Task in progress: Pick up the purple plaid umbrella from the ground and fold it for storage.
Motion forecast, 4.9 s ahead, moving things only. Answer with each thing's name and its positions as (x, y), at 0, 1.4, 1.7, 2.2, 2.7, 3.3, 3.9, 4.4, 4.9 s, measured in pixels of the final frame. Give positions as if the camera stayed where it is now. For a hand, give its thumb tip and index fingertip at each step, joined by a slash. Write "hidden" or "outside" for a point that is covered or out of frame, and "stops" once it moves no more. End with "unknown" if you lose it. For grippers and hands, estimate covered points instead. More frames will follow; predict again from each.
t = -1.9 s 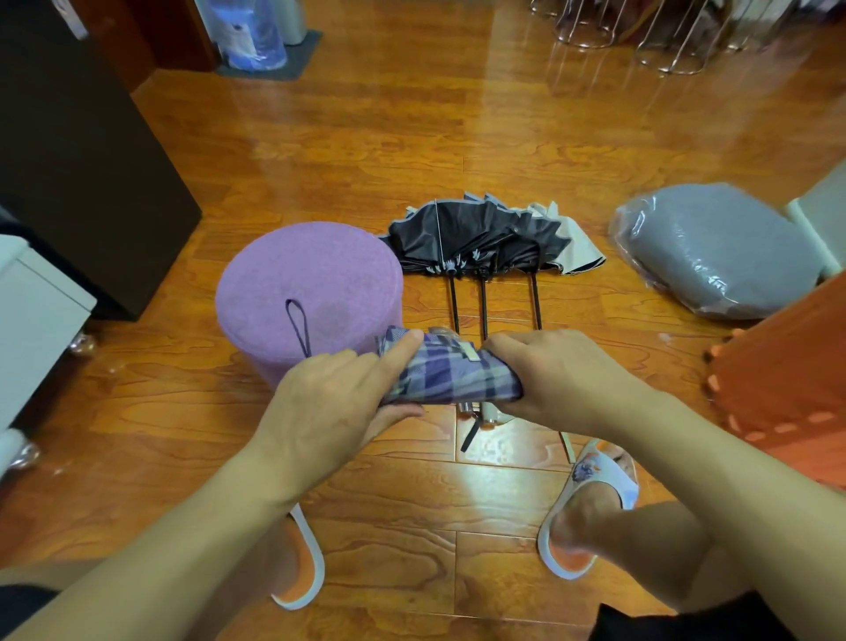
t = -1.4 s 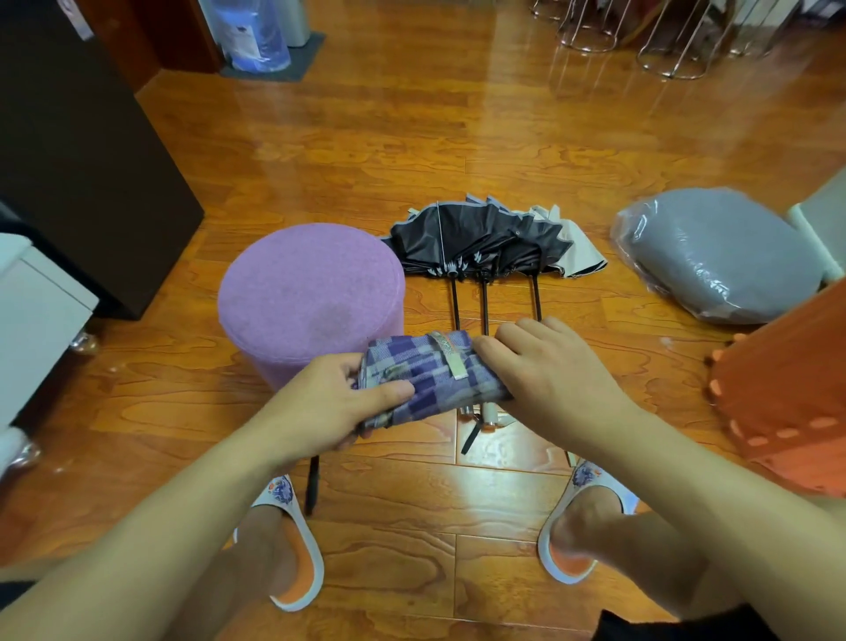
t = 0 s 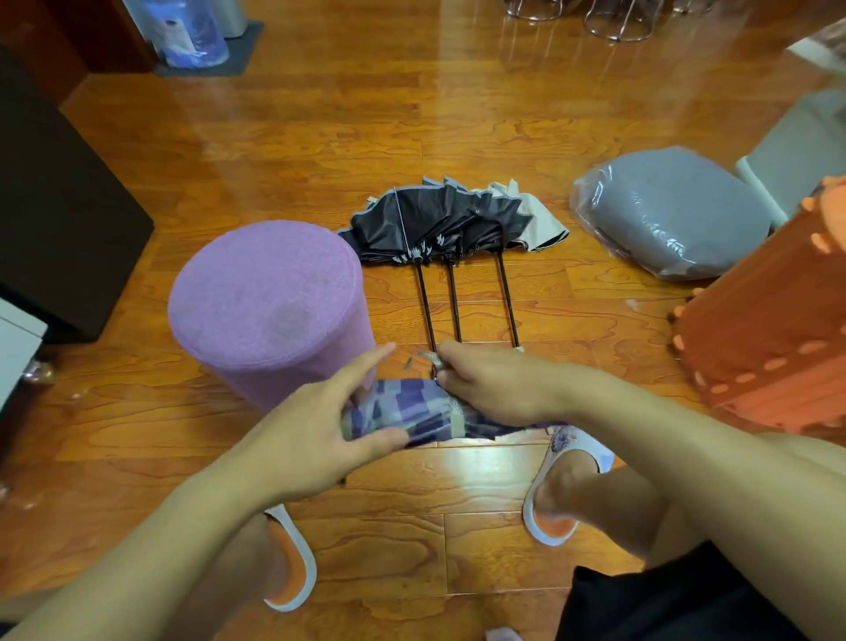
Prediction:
purple plaid folding umbrella: (436, 411) (422, 413) (398, 347) (374, 354) (411, 379) (321, 291) (385, 357) (377, 350) (364, 294)
left hand: (401, 418)/(399, 359) (414, 424)/(410, 434) (371, 400)/(361, 363) (370, 381)/(361, 395) (390, 422)/(381, 336) (310, 325)/(316, 339) (372, 397)/(370, 349) (369, 379)/(377, 336) (339, 332)/(350, 349)
right hand: (432, 370)/(452, 379) (445, 377)/(458, 373) (440, 361)/(439, 367) (444, 311)/(434, 308) (399, 375)/(390, 367) (445, 324)/(426, 292) (392, 361)/(383, 331) (404, 323)/(399, 292) (393, 379)/(372, 314)

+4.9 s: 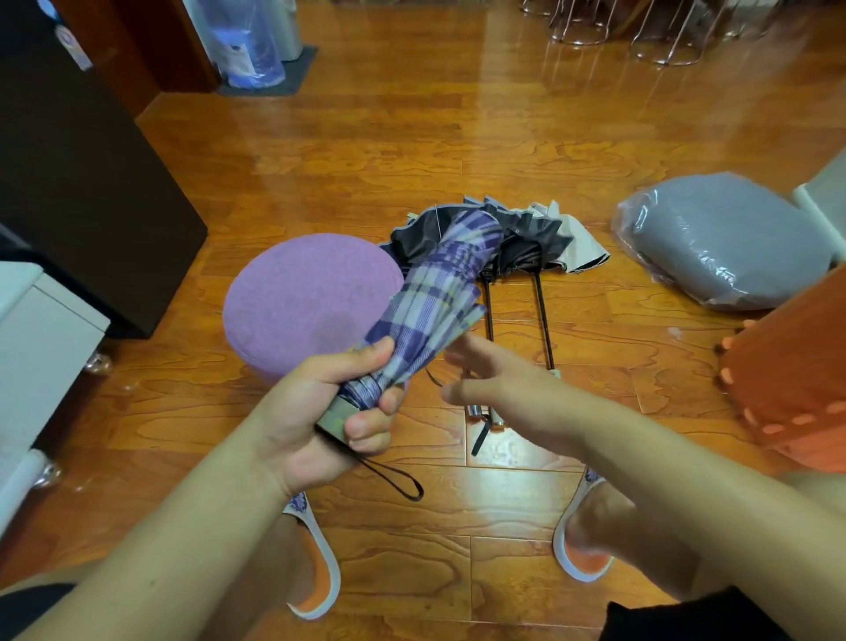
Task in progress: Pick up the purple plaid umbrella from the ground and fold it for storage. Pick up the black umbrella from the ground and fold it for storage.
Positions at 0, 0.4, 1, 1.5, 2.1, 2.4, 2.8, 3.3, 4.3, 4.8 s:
purple plaid folding umbrella: (426, 312) (410, 326) (437, 389) (432, 386) (435, 406) (481, 476) (314, 477) (22, 369) outside outside
left hand: (402, 347)/(407, 364) (395, 360)/(408, 333) (399, 425)/(419, 363) (395, 422)/(419, 375) (390, 438)/(427, 390) (397, 496)/(429, 450) (287, 526)/(270, 445) (70, 399)/(60, 442) outside outside
right hand: (441, 395)/(422, 330) (477, 365)/(450, 326) (464, 384)/(473, 376) (450, 389)/(453, 390) (451, 407)/(459, 381) (463, 478)/(447, 476) (367, 479)/(322, 399) (79, 331)/(86, 335) outside outside

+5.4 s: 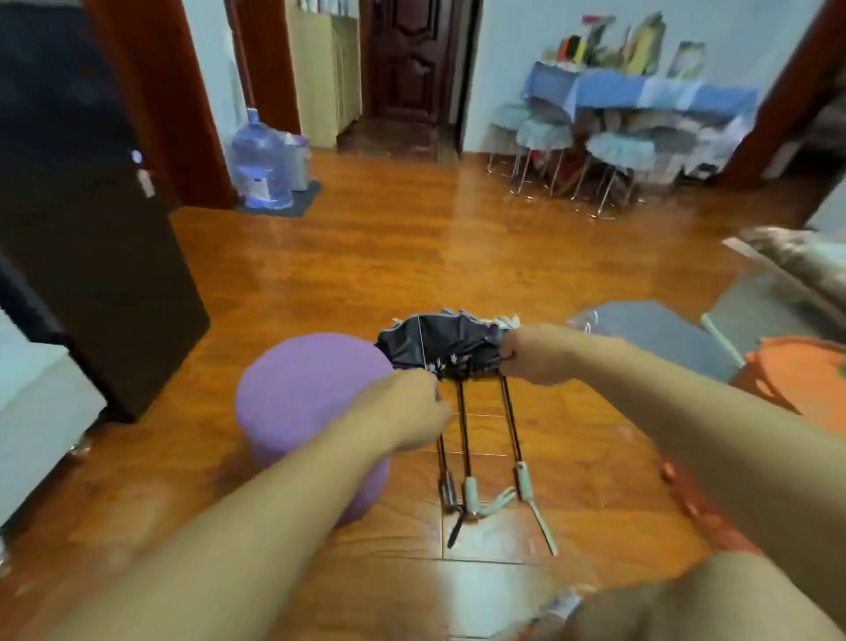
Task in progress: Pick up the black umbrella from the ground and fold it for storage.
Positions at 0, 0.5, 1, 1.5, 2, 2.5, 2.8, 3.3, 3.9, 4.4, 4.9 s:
black folding umbrella with gray trim: (434, 352) (434, 352) (434, 353) (427, 353) (444, 341) (492, 517) (461, 592) (457, 587) (446, 584) (443, 581) (511, 533)
left hand: (443, 405)/(432, 421) (443, 468)/(439, 475) (413, 483)/(413, 482) (397, 488)/(395, 485) (397, 457)/(395, 457) (411, 457)/(421, 456) (422, 506)/(434, 505) (421, 495)/(428, 496) (418, 571)/(416, 518) (393, 545)/(391, 513) (407, 538)/(407, 517)
right hand: (505, 365)/(517, 371) (536, 454)/(542, 462) (445, 483)/(446, 479) (396, 484)/(418, 488) (472, 368)/(479, 381) (563, 270)/(589, 282) (505, 385)/(532, 390) (510, 423)/(541, 431) (453, 540)/(474, 538) (447, 531)/(466, 531) (553, 463)/(576, 475)

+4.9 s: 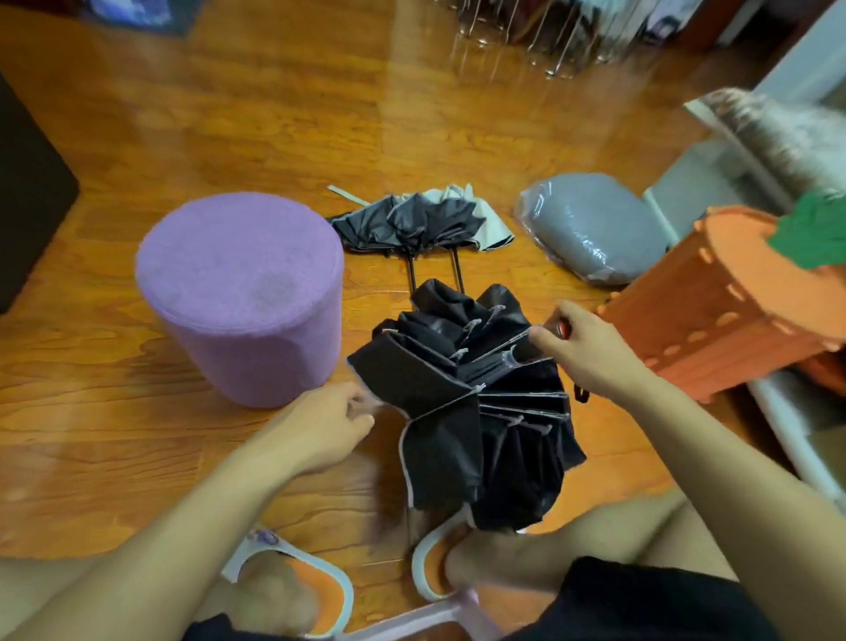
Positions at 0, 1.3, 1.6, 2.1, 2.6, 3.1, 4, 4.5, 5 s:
black folding umbrella with gray trim: (469, 397) (437, 338) (396, 308) (382, 309) (365, 330) (342, 343) (343, 341) (343, 329) (360, 329)
left hand: (372, 413)/(369, 392) (459, 259)/(456, 238) (347, 201)/(352, 211) (333, 198)/(323, 197) (366, 222)/(349, 228) (320, 226)/(301, 228) (301, 225)/(283, 226) (287, 205)/(272, 218) (322, 201)/(298, 208)
right hand: (528, 328)/(550, 338) (456, 224)/(439, 180) (526, 218)/(521, 224) (449, 299)/(461, 283) (422, 293)/(397, 286) (458, 321)/(408, 312) (432, 345)/(458, 335) (436, 318)/(431, 239) (410, 355)/(412, 364)

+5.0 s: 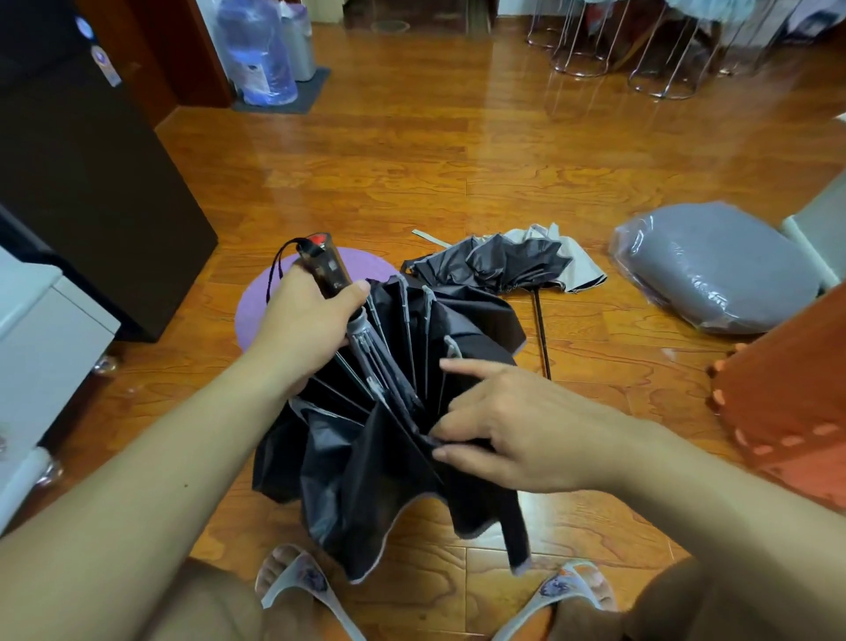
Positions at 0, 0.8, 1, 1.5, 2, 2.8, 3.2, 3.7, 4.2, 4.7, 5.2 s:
black folding umbrella with gray trim: (394, 403) (390, 389) (393, 390) (383, 389) (385, 381) (383, 396) (380, 402) (400, 365) (268, 266) (259, 304) (301, 258)
left hand: (368, 274)/(349, 279) (341, 278)/(330, 287) (343, 277)/(331, 286) (320, 273)/(311, 281) (305, 262)/(307, 277) (325, 273)/(317, 280) (329, 278)/(320, 287) (311, 256)/(308, 263) (187, 195)/(168, 198) (259, 184)/(242, 189) (278, 176)/(255, 189)
right hand: (438, 440)/(445, 446) (535, 361)/(536, 304) (514, 388)/(495, 335) (529, 374)/(497, 355) (545, 343)/(538, 308) (510, 377)/(471, 351) (505, 380)/(514, 376) (533, 308)/(539, 296) (414, 231)/(392, 238) (383, 269)/(378, 271) (393, 247)/(385, 243)

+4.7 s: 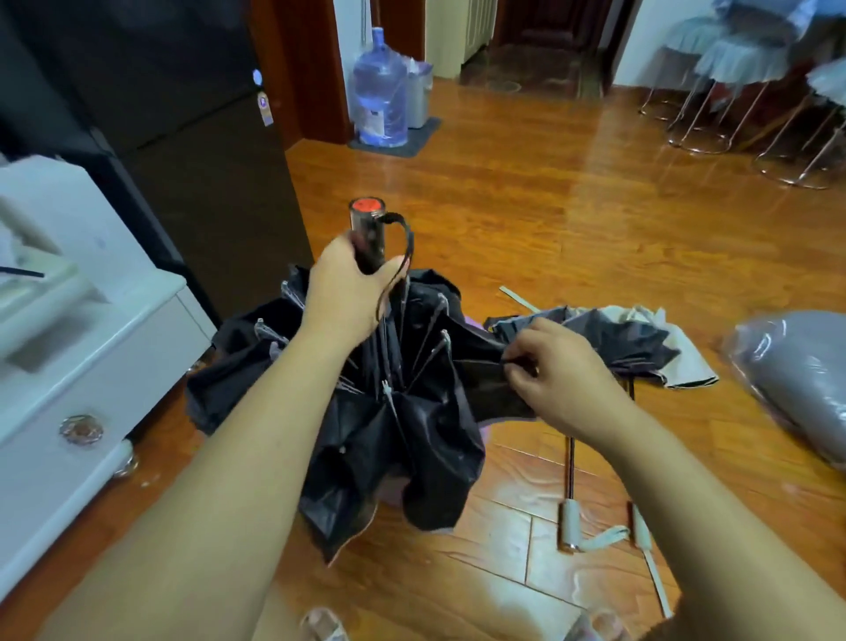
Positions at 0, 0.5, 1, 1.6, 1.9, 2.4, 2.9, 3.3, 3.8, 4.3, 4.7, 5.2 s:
black folding umbrella with gray trim: (377, 377) (423, 331) (427, 326) (390, 332) (398, 339) (409, 345) (399, 340) (402, 344) stops
left hand: (405, 256)/(386, 257) (418, 244)/(392, 254) (373, 243)/(378, 201) (429, 308)/(444, 274) (426, 333)/(458, 318) (470, 342)/(471, 333) (448, 337)/(450, 345) (459, 342)/(461, 346) (468, 346)/(473, 349) (453, 340)/(461, 322) (334, 343)/(344, 304) (323, 306)/(345, 294)
right hand: (511, 361)/(504, 362) (523, 337)/(513, 330) (510, 329)/(507, 325) (478, 362)/(486, 366) (501, 334)/(483, 332) (485, 306)/(500, 327) (501, 336)/(513, 329) (489, 347)/(498, 309) (487, 353)/(493, 353) (496, 351)/(492, 353) (499, 364)/(499, 367) (516, 361)/(517, 364)

